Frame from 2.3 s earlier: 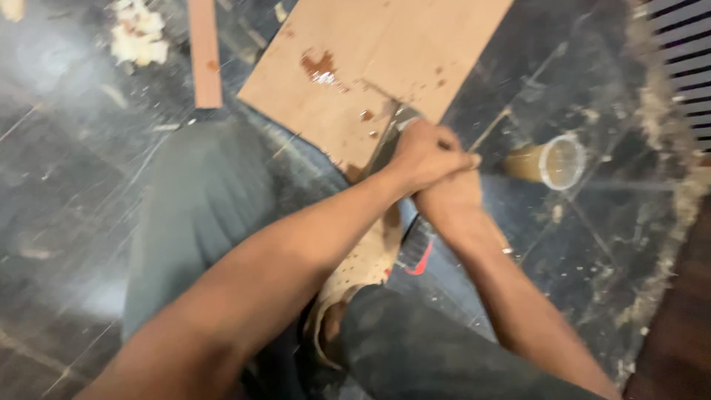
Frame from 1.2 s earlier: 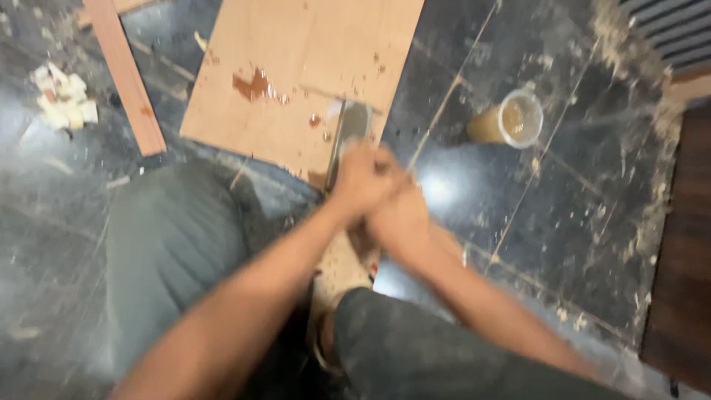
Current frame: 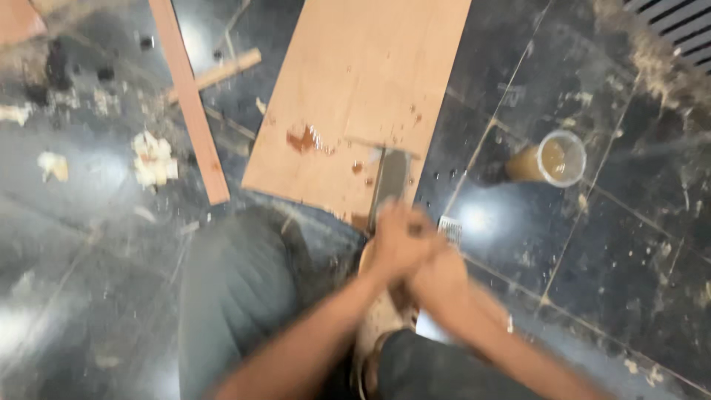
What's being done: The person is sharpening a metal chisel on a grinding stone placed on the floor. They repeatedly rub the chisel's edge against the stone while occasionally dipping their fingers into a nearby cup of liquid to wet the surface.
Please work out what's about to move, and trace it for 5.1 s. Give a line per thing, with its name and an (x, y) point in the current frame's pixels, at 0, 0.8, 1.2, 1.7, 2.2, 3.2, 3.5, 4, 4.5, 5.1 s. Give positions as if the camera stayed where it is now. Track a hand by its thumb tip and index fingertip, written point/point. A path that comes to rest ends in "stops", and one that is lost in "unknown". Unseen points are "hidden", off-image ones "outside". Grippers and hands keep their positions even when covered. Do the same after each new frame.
metal chisel with wooden handle: (442, 260) (450, 232) (443, 223) (447, 162) (434, 236) (434, 228) (438, 226) (444, 250) (433, 178) (433, 256)
left hand: (441, 217)/(426, 213) (444, 179)/(429, 180) (438, 179)/(422, 178) (445, 142)/(430, 148) (411, 246)/(375, 197) (430, 221)/(380, 158) (443, 215)/(388, 150) (434, 207)/(385, 145) (433, 221)/(376, 161) (430, 258)/(369, 184)
right hand: (401, 239)/(395, 216) (407, 226)/(401, 205) (402, 223)/(398, 203) (407, 178)/(412, 174) (391, 229)/(391, 190) (389, 213)/(382, 190) (400, 204)/(399, 166) (389, 176)/(393, 151) (389, 197)/(396, 180) (382, 223)/(392, 208)

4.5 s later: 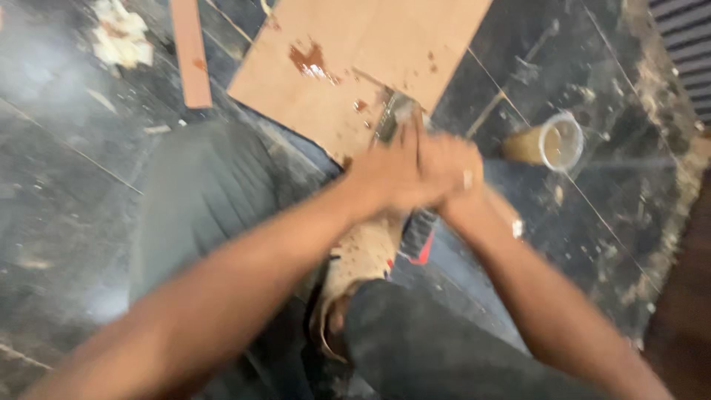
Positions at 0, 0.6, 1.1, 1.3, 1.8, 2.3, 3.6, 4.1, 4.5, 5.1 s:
metal chisel with wooden handle: (458, 169) (440, 248) (465, 165) (446, 238) (447, 235) (484, 175) (446, 228) (439, 262) (458, 252) (454, 201)
left hand: (454, 213)/(403, 137) (441, 249)/(393, 159) (451, 214)/(404, 144) (454, 221)/(406, 154) (457, 213)/(418, 148) (474, 170)/(432, 128) (455, 226)/(408, 154) (448, 201)/(420, 136) (463, 198)/(426, 130) (457, 218)/(407, 138)
right hand: (404, 178)/(415, 163) (392, 203)/(404, 191) (403, 182)/(409, 177) (409, 202)/(416, 177) (409, 214)/(405, 187) (427, 174)/(420, 174) (393, 181)/(403, 155) (398, 181)/(410, 166) (412, 171)/(423, 163) (408, 171)/(407, 142)

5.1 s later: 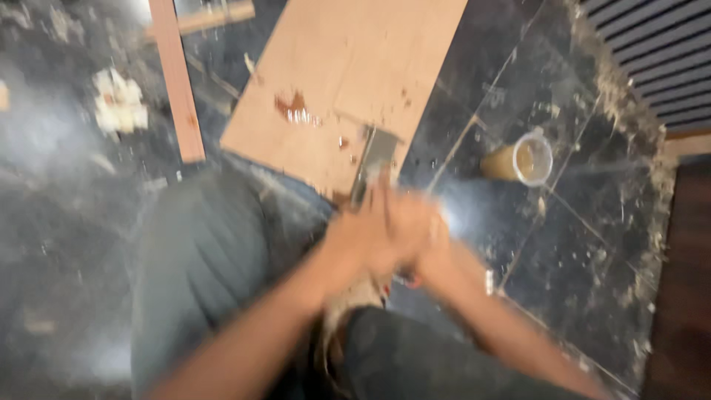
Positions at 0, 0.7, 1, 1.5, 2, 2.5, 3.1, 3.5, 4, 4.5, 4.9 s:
metal chisel with wooden handle: (431, 228) (429, 185) (439, 192) (430, 213) (425, 274) (423, 256) (472, 217) (472, 214) (463, 209) (455, 208) (457, 204)
left hand: (433, 244)/(382, 176) (418, 218)/(391, 165) (432, 216)/(383, 160) (425, 231)/(377, 176) (425, 249)/(377, 189) (424, 251)/(383, 194) (475, 242)/(462, 248) (473, 232)/(442, 240) (444, 223)/(433, 218) (439, 222)/(432, 219) (439, 215)/(432, 214)
right hand: (387, 204)/(384, 178) (377, 212)/(384, 193) (389, 194)/(396, 179) (378, 230)/(383, 209) (376, 227)/(378, 200) (379, 206)/(382, 183) (539, 181)/(499, 155) (534, 209)/(520, 186) (563, 215)/(550, 191) (552, 203)/(560, 166) (548, 215)/(565, 173)

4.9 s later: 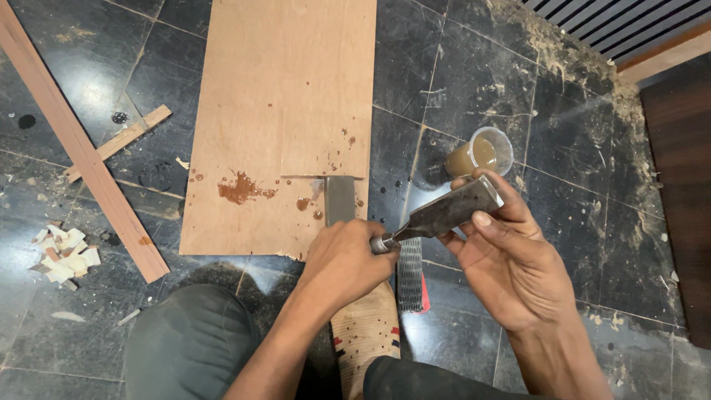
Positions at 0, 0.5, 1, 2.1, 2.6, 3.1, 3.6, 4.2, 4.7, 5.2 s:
metal chisel with wooden handle: (399, 237) (399, 237) (396, 235) (392, 228) (392, 226) (386, 222) (362, 205) (348, 196) (314, 216) (308, 224)
left hand: (389, 250)/(386, 247) (389, 253)/(384, 244) (383, 247)/(380, 240) (383, 243)/(378, 240) (384, 239)/(381, 237) (387, 234)/(379, 238) (369, 214)/(355, 226) (355, 213)/(345, 221) (310, 236)/(294, 238) (295, 246)/(282, 246)
right hand: (477, 225)/(478, 179) (478, 217)/(483, 168) (482, 217)/(481, 176) (454, 175)/(465, 149) (475, 162)/(468, 147) (502, 164)/(495, 145) (491, 157)/(491, 146) (489, 154)/(485, 146) (444, 168)/(432, 155) (346, 244)/(335, 188)

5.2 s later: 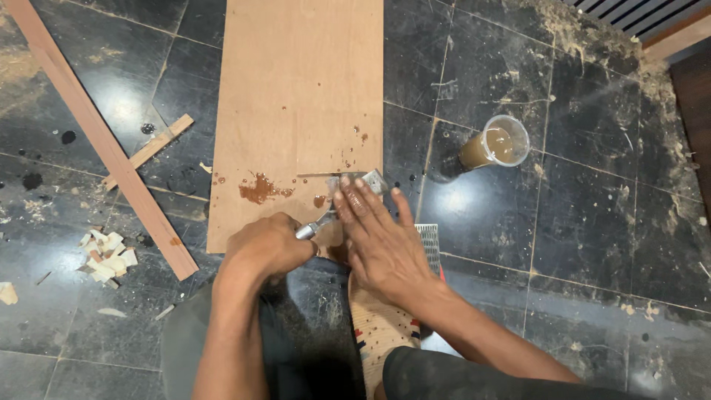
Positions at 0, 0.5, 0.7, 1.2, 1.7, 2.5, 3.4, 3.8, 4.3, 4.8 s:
metal chisel with wooden handle: (319, 224) (313, 221) (312, 219) (307, 212) (303, 210) (300, 198) (428, 238) (440, 251) (433, 264) (416, 214)
left hand: (306, 246)/(295, 246) (301, 248)/(292, 245) (299, 246)/(290, 240) (301, 240)/(290, 236) (298, 234)/(286, 223) (298, 220)/(282, 210) (420, 313)/(415, 275) (388, 284)/(374, 257) (360, 283)/(357, 240) (353, 254)/(352, 205)
right hand: (355, 244)/(342, 189) (365, 241)/(376, 183) (367, 243)/(380, 185) (382, 231)/(383, 197) (392, 220)/(383, 205) (389, 226)/(389, 216) (411, 201)/(403, 202) (391, 255)/(384, 227) (387, 261)/(370, 226) (374, 234)/(364, 194)

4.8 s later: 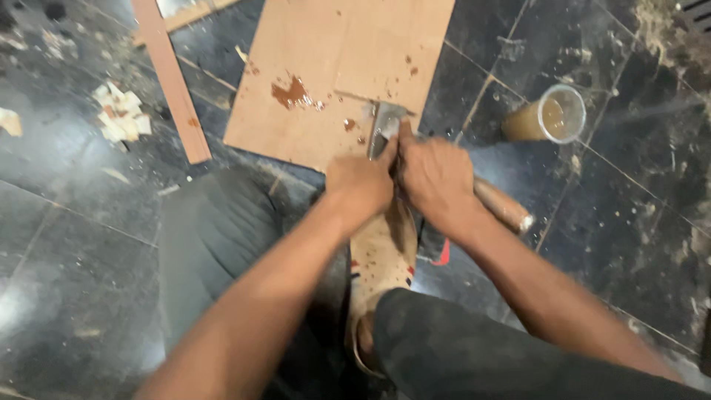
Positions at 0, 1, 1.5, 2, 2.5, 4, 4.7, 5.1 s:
metal chisel with wooden handle: (455, 176) (438, 198) (453, 228) (453, 268) (449, 229) (464, 182) (454, 250) (448, 254)
left hand: (378, 200)/(390, 151) (371, 222)/(379, 169) (376, 226)/(396, 175) (370, 257)/(392, 201) (377, 229)/(388, 171) (390, 219)/(392, 162) (383, 232)/(391, 181) (377, 227)/(386, 176)
right hand: (407, 184)/(408, 140) (401, 191)/(396, 148) (407, 197)/(408, 156) (407, 224)/(400, 180) (412, 199)/(404, 155) (416, 184)/(413, 149) (413, 203)/(409, 163) (410, 205)/(405, 160)

